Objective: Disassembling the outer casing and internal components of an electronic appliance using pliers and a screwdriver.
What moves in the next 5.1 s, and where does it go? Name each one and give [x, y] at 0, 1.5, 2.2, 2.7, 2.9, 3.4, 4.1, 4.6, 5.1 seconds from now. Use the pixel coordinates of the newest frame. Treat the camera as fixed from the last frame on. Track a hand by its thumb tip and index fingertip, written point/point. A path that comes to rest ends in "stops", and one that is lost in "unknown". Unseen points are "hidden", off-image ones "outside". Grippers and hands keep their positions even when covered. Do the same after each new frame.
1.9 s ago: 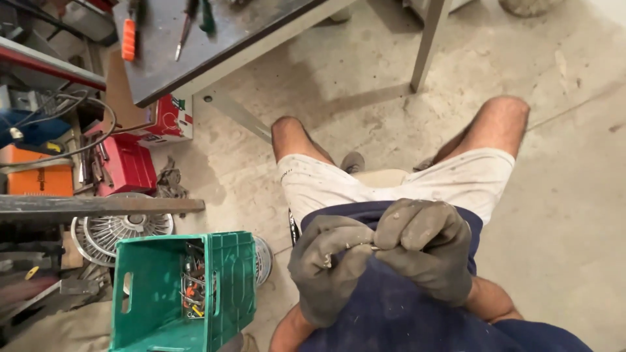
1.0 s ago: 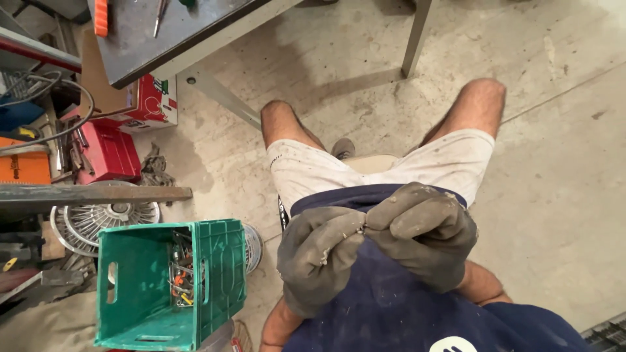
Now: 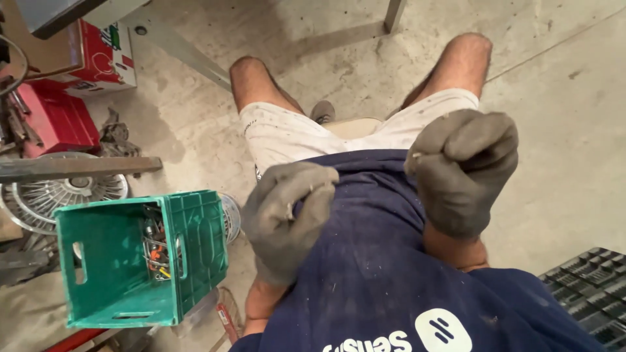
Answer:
left hand: [328, 179]/[327, 173] [350, 162]/[339, 160] [353, 157]/[344, 154] [347, 167]/[344, 163] [367, 194]/[363, 188] [365, 190]/[359, 184] [363, 182]/[355, 180] [362, 188]/[353, 182] [353, 183]/[354, 175]
right hand: [405, 157]/[455, 153] [365, 148]/[367, 144] [366, 149]/[366, 143] [369, 171]/[383, 159] [364, 194]/[387, 177] [367, 198]/[393, 183] [362, 188]/[382, 180] [365, 195]/[388, 177] [365, 199]/[385, 183]

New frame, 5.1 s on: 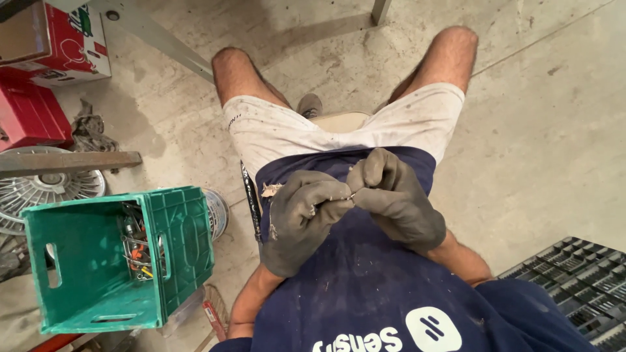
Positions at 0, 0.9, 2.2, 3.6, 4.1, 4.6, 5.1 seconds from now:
tiny metal component with wire: [351, 197] [353, 200] [355, 195] [360, 198] [361, 208] stops
left hand: [342, 185]/[342, 176] [359, 191]/[346, 177] [358, 192]/[346, 172] [360, 204]/[353, 191] [364, 215]/[352, 200] [360, 208]/[350, 196] [353, 199]/[348, 190]
right hand: [353, 199]/[373, 183] [355, 191]/[366, 179] [358, 186]/[359, 167] [355, 194]/[350, 178] [358, 202]/[356, 182] [361, 197]/[369, 187] [360, 191]/[367, 189]

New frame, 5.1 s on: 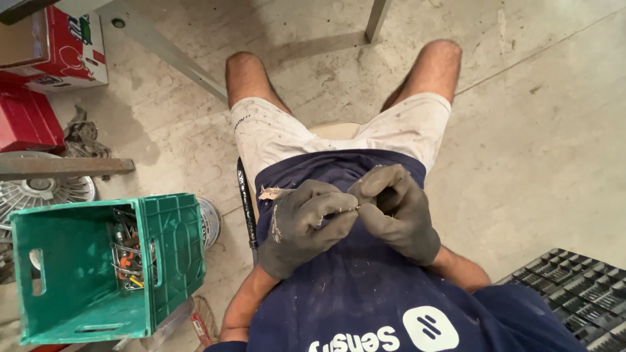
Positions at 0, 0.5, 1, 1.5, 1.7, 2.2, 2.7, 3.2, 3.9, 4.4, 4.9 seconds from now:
left hand: [352, 200]/[347, 192] [359, 201]/[354, 188] [361, 204]/[356, 187] [366, 207]/[362, 187] [367, 208]/[362, 187] [367, 211]/[363, 187] [363, 219]/[359, 191] [363, 218]/[359, 187] [358, 209]/[360, 187] [362, 209]/[356, 193] [357, 207]/[352, 188]
right hand: [357, 194]/[364, 192] [356, 201]/[368, 190] [358, 195]/[369, 188] [359, 193]/[370, 192] [357, 197]/[370, 192] [355, 205]/[369, 205] [360, 205]/[372, 204] [363, 198]/[373, 192] [365, 188]/[367, 193] [356, 196]/[368, 188] [356, 197]/[368, 188]

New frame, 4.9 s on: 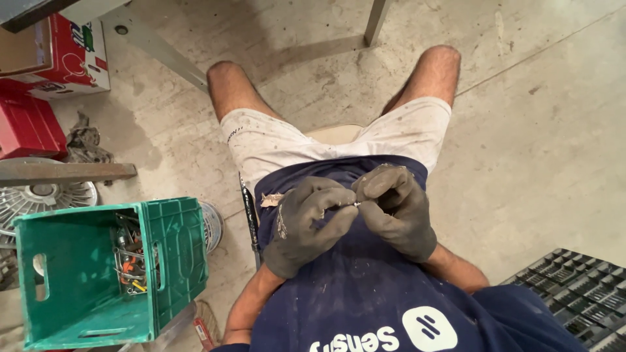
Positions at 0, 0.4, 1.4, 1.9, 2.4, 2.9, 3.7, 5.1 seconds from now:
tiny metal component with wire: [357, 203] [358, 202] [358, 196] [357, 194] [351, 201] [346, 207] [350, 191] [347, 192]
left hand: [356, 206]/[351, 188] [351, 201]/[351, 191] [351, 207]/[355, 188] [354, 205]/[358, 180] [358, 201]/[360, 170] [357, 204]/[365, 164] [347, 189]/[343, 177] [345, 191]/[347, 180]
right hand: [355, 197]/[367, 188] [356, 196]/[367, 187] [358, 192]/[366, 183] [359, 193]/[361, 180] [356, 190]/[361, 172] [344, 199]/[351, 157] [355, 192]/[373, 161] [355, 191]/[374, 166]

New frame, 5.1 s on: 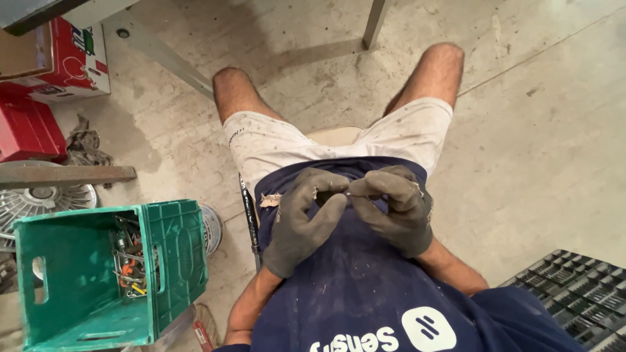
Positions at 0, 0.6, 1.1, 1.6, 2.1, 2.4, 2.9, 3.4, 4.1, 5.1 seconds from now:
right hand: [355, 193]/[373, 168] [349, 194]/[370, 170] [352, 194]/[367, 171] [351, 194]/[366, 170] [360, 186]/[370, 168] [356, 202]/[371, 168] [353, 201]/[363, 165] [354, 201]/[368, 173] [352, 199]/[364, 180] [354, 187]/[357, 169]

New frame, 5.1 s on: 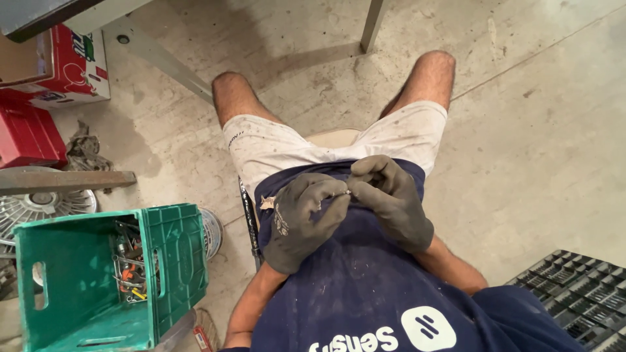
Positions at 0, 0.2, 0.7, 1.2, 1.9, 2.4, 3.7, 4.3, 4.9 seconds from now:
tiny metal component with wire: [348, 192] [347, 192] [349, 198] hidden hidden hidden [361, 177] [347, 182] [349, 189]
left hand: [353, 193]/[344, 184] [350, 193]/[340, 185] [346, 191]/[336, 180] [349, 191]/[349, 169] [353, 202]/[362, 165] [350, 192]/[352, 176] [347, 190]/[346, 176] [345, 185]/[341, 172] [351, 192]/[345, 183]
right hand: [353, 188]/[355, 170] [349, 196]/[354, 168] [346, 199]/[347, 171] [353, 193]/[357, 165] [338, 198]/[345, 156] [347, 190]/[352, 145] [358, 184]/[372, 151] [348, 180]/[350, 171] [348, 189]/[352, 178]

